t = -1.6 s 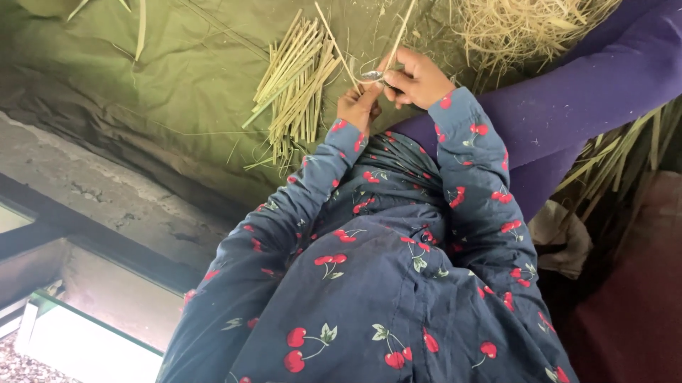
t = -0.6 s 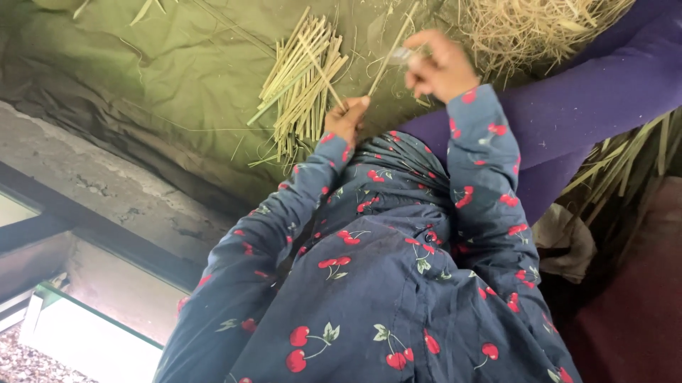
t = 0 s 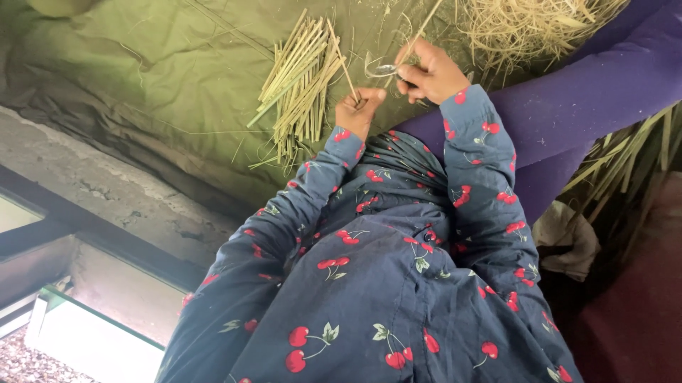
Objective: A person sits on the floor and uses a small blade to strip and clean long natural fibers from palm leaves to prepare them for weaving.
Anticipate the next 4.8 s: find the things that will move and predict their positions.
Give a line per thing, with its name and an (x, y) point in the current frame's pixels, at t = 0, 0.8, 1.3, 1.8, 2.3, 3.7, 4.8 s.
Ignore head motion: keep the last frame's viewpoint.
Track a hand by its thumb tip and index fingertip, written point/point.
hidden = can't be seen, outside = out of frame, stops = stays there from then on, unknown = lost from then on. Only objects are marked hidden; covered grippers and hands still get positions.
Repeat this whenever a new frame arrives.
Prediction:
black-handled metal scissors: (394, 71) (427, 39) (429, 41) (428, 43) (440, 41) (433, 47) (454, 44)
thin pale palm strip: (413, 43) (404, 47) (404, 31) (410, 32) (347, 44) (392, 27) (396, 83)
thin pale palm strip: (342, 62) (345, 59) (366, 35) (374, 36) (327, 33) (361, 29) (363, 129)
left hand: (380, 96)/(379, 96) (381, 94)/(380, 96) (386, 68)/(383, 73) (390, 73)/(386, 81) (350, 58)/(358, 56) (373, 55)/(388, 68) (370, 127)/(376, 135)
right hand: (403, 73)/(399, 64) (401, 57)/(420, 27) (403, 56)/(424, 37) (406, 59)/(424, 33) (415, 41)/(433, 35) (432, 24)/(422, 18) (458, 8)/(461, 9)

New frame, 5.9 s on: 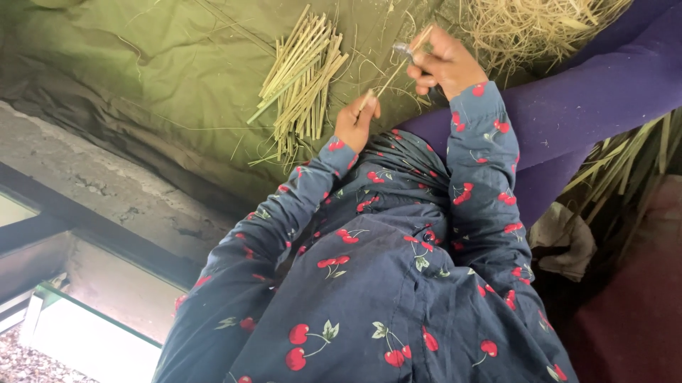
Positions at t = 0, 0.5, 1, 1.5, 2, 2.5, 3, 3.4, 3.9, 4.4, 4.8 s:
black-handled metal scissors: (411, 54) (405, 63) (401, 67) (432, 46) (404, 61) (395, 72) (447, 53) (388, 77) (452, 39) (396, 66) (447, 34)
thin pale palm strip: (403, 64) (403, 51) (396, 62) (397, 68) (408, 52) (403, 55) (400, 72) (394, 67) (382, 73) (404, 48) (383, 71)
thin pale palm strip: (364, 102) (385, 96) (383, 113) (384, 117) (387, 97) (354, 43) (345, 46) (339, 45) (342, 58) (362, 37) (357, 77)
left hand: (372, 101)/(377, 117) (377, 101)/(385, 101) (374, 108)/(380, 113) (372, 105)/(377, 112) (381, 99)/(386, 90) (382, 78)/(387, 82) (380, 90)/(387, 96) (374, 82)/(381, 91) (368, 92)/(369, 94) (384, 75)/(382, 82) (365, 97)/(367, 97)
right hand: (415, 57)/(413, 50) (408, 68)/(401, 59) (403, 70)/(402, 56) (429, 50)/(427, 27) (408, 66)/(401, 57) (401, 73)/(397, 67) (456, 36)/(448, 23) (395, 81)/(390, 73) (451, 17)/outside (400, 64)/(397, 60) (443, 21)/(452, 3)

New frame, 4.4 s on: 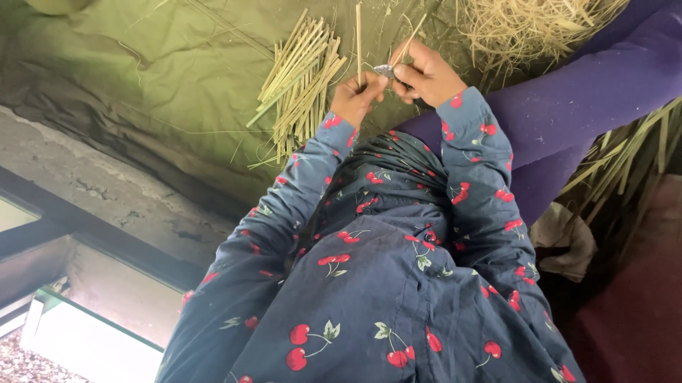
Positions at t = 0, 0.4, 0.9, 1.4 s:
black-handled metal scissors: (393, 73) (443, 42) (419, 53) (421, 60)
thin pale palm strip: (401, 55) (380, 78) (399, 62) (380, 55)
thin pale palm strip: (359, 45) (355, 84) (382, 54) (368, 32)
left hand: (382, 82)/(380, 89) (363, 103)/(365, 104) (385, 88)/(390, 84) (376, 62)/(383, 59)
right hand: (397, 72)/(394, 67) (439, 29)/(447, 12) (407, 51)/(410, 32) (421, 38)/(422, 3)

